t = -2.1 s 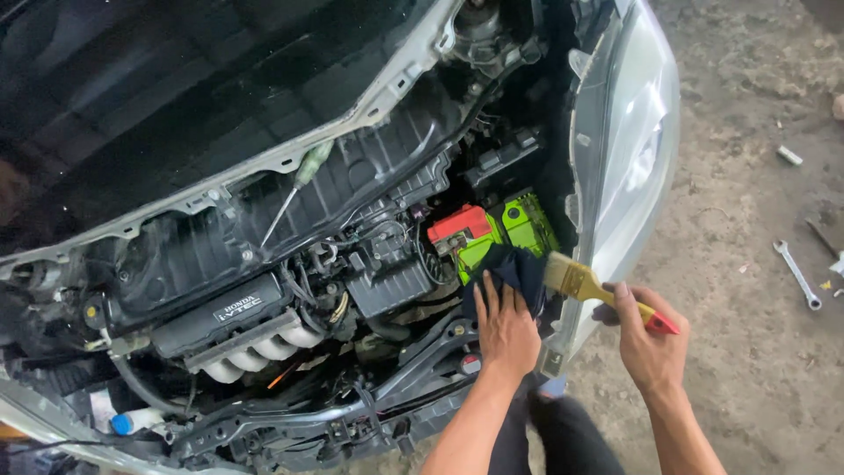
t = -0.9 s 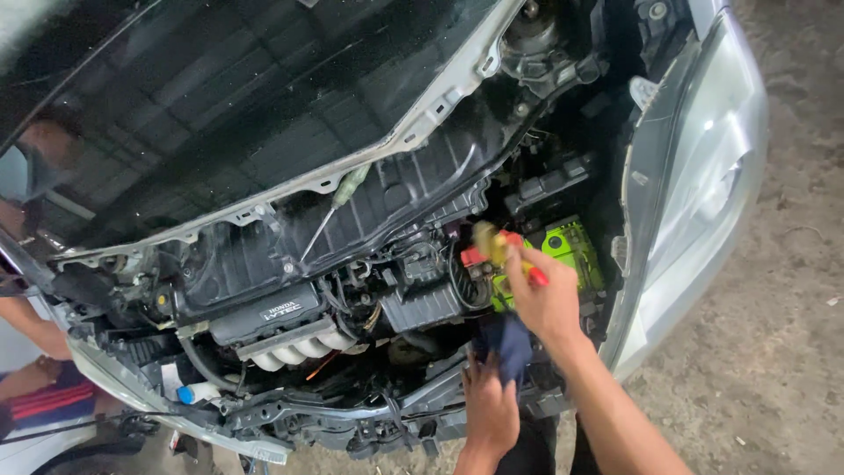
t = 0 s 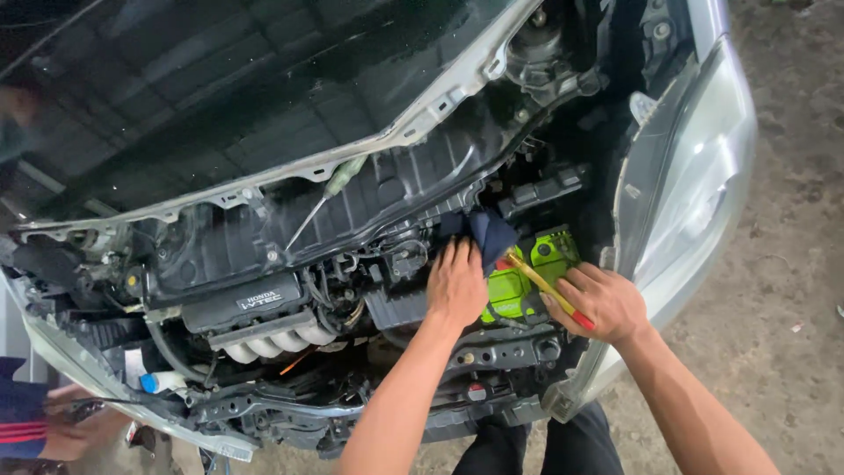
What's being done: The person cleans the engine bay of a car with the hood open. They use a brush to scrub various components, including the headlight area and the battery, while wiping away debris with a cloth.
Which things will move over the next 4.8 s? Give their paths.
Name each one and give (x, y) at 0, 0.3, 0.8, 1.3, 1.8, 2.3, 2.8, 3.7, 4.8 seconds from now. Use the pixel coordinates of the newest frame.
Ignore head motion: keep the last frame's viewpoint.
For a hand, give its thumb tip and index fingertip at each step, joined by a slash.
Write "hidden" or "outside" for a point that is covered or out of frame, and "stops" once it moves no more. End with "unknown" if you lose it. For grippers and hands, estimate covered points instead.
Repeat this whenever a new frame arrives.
yellow paintbrush with red tip: (543, 285) (547, 286) (543, 279) (543, 281) (540, 274) (542, 276) (542, 278) (552, 277) (445, 249)
dark blue cloth: (484, 236) (489, 236) (484, 231) (484, 227) (478, 224) (481, 223) (469, 247) (475, 270) (506, 306)
left hand: (477, 274)/(473, 245) (469, 271)/(478, 243) (479, 267)/(482, 239) (494, 258)/(484, 233) (498, 244)/(485, 231) (501, 253)/(484, 236) (480, 285)/(480, 262) (507, 314)/(506, 278) (508, 344)/(503, 313)
right hand: (551, 299)/(565, 293) (550, 297)/(567, 295) (552, 294)/(568, 292) (551, 296)/(569, 293) (549, 295)/(567, 292) (553, 295)/(570, 291) (553, 299)/(568, 293) (561, 296)/(570, 290) (452, 247)/(442, 245)

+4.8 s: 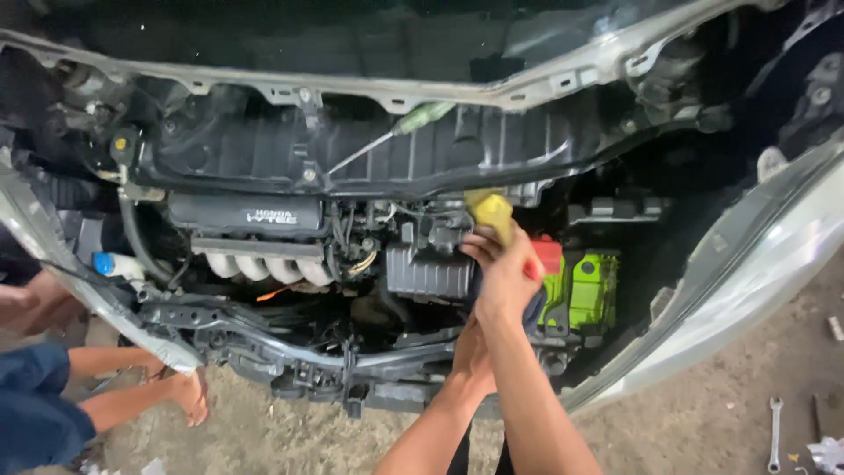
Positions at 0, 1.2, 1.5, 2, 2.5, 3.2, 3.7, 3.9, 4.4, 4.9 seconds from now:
yellow paintbrush with red tip: (502, 227) (548, 232) (549, 239) (509, 222) (602, 264) (601, 291) (594, 279) stops
dark blue cloth: (525, 303) (499, 274) (498, 270) (481, 276) (508, 266) (529, 215) (536, 192) (523, 192) (510, 204) (493, 217)
left hand: (515, 340)/(518, 308) (518, 332)/(523, 297) (518, 331)/(524, 296) (517, 335)/(521, 310) (510, 279)/(514, 295) (522, 195)/(533, 192) (557, 207)/(555, 195) (552, 197)/(561, 165) (537, 235)/(534, 208) (502, 247)/(511, 220)
right hand: (513, 227)/(500, 221) (545, 237)/(546, 217) (570, 242)/(558, 231) (508, 220)/(498, 220) (609, 281)/(604, 256) (599, 299)/(597, 273) (592, 295)/(593, 267) (598, 299)/(594, 274) stops

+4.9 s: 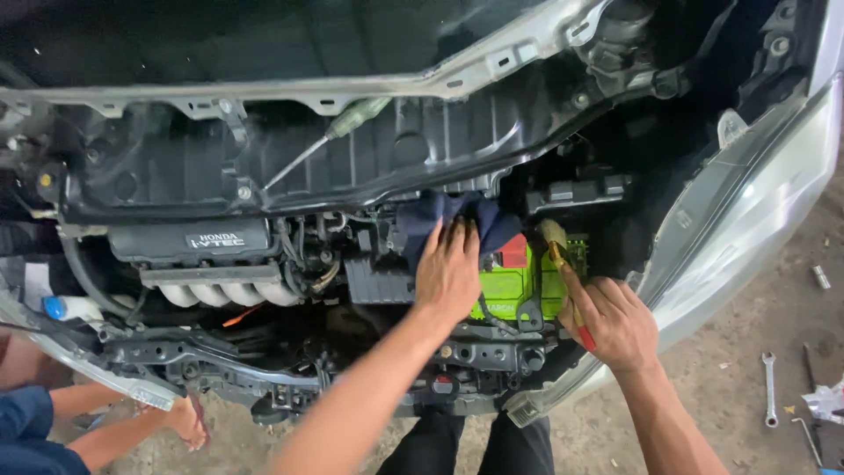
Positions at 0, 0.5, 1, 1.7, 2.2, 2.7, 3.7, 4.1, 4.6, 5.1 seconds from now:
yellow paintbrush with red tip: (566, 280) (563, 232) (578, 220) (645, 197) (678, 191) (647, 218) (650, 218) (584, 244) (571, 235) (610, 247)
dark blue cloth: (455, 224) (473, 244) (473, 240) (478, 244) (478, 245) (477, 243) (472, 241) (470, 241) (472, 239) (510, 210)
left hand: (467, 255)/(474, 225) (497, 293)/(506, 250) (498, 292)/(507, 248) (499, 292)/(507, 248) (496, 296)/(507, 248) (498, 292)/(507, 249) (497, 290)/(507, 249) (499, 291)/(508, 249) (500, 293)/(506, 249) (539, 209)/(534, 197)
right hand: (574, 299)/(566, 273) (568, 245)/(564, 213) (583, 230)/(578, 227) (644, 194)/(628, 183) (691, 177)/(671, 198) (646, 215)/(641, 214) (650, 214)/(629, 199) (569, 235)/(560, 232) (577, 234)/(577, 228) (608, 269)/(608, 244)

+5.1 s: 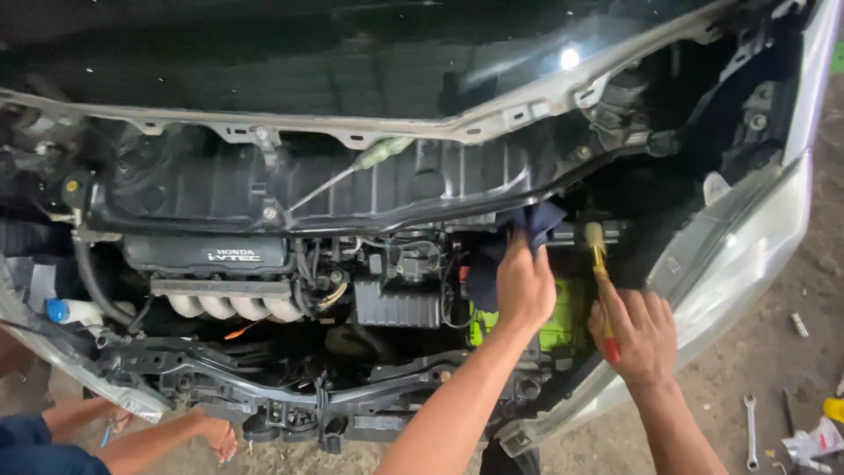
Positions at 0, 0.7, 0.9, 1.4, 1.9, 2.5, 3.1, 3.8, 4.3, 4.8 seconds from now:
yellow paintbrush with red tip: (603, 284) (599, 284) (599, 281) (597, 284) (600, 283) (606, 296) (606, 287) (633, 273) stops
dark blue cloth: (512, 244) (542, 234) (537, 235) (534, 243) (488, 241) (560, 226) (519, 251) (532, 242) (541, 229) (535, 226)
left hand: (539, 245)/(534, 233) (534, 254)/(532, 233) (535, 260)/(533, 237) (524, 267)/(527, 242) (500, 270)/(505, 248) (577, 255)/(580, 235) (524, 282)/(519, 262) (606, 240)/(606, 206) (621, 233)/(626, 200) (594, 244)/(609, 208)
right hand: (600, 304)/(601, 281) (596, 302)/(595, 278) (598, 302)/(595, 276) (598, 302)/(596, 277) (590, 308)/(600, 276) (582, 313)/(604, 282) (584, 313)/(603, 282) (597, 309)/(617, 278) stops

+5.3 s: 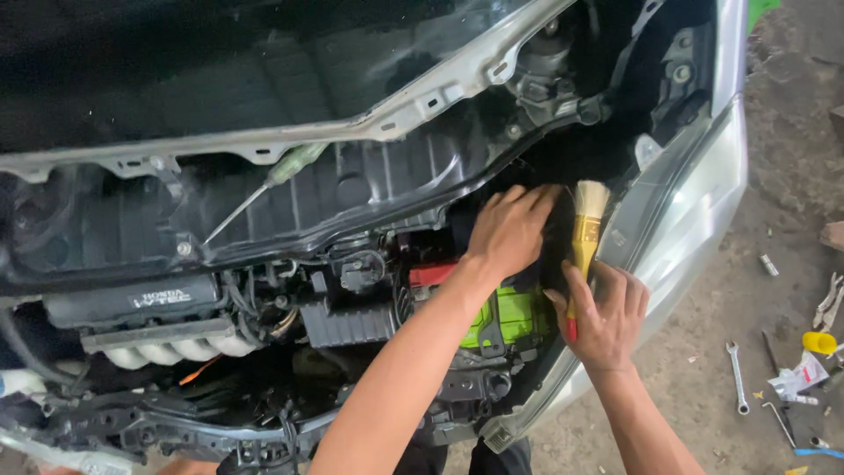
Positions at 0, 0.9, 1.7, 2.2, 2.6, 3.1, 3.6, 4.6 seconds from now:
yellow paintbrush with red tip: (582, 256) (584, 255) (587, 258) (549, 130) (536, 136) (573, 110) (577, 141) (590, 170)
dark blue cloth: (483, 222) (475, 221) (458, 282) (463, 276) (463, 276) (461, 276) (499, 209) (455, 143)
left hand: (540, 224)/(553, 193) (527, 217)/(520, 209) (469, 285)/(452, 291) (471, 280)/(456, 280) (472, 280)/(455, 279) (472, 278)/(453, 280) (497, 191)/(492, 169) (492, 110)/(499, 78)
right hand: (552, 294)/(568, 264) (554, 289)/(570, 265) (566, 284)/(577, 260) (550, 105)/(567, 152) (546, 104)/(527, 132) (581, 94)/(583, 138) (575, 131)/(574, 124) (570, 204)/(586, 164)

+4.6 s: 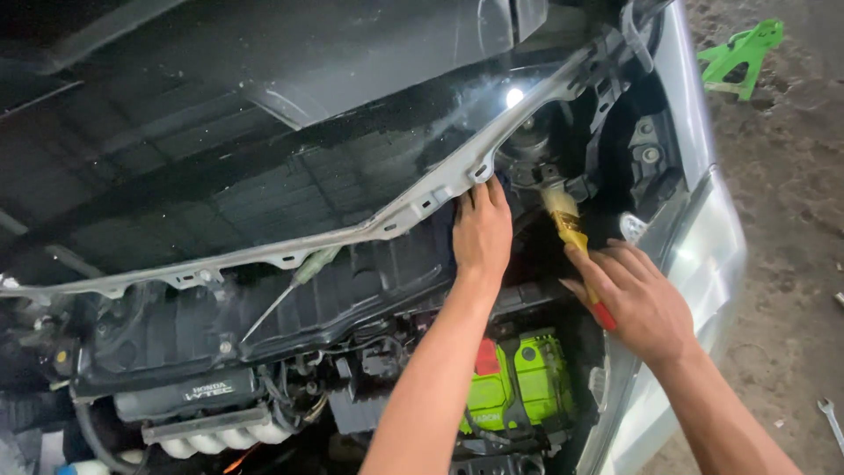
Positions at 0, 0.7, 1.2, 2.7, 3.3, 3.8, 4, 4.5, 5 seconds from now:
dark blue cloth: (455, 231) (496, 209) (503, 226) (517, 217) (513, 211) (506, 248) (500, 232) (502, 288) (507, 299)
left hand: (485, 199)/(486, 173) (504, 239)/(490, 214) (512, 252)/(505, 222) (523, 246)/(510, 220) (515, 221)/(495, 208) (492, 264)/(470, 235) (487, 217)/(470, 202) (492, 287)/(492, 261) (484, 291)/(485, 268)

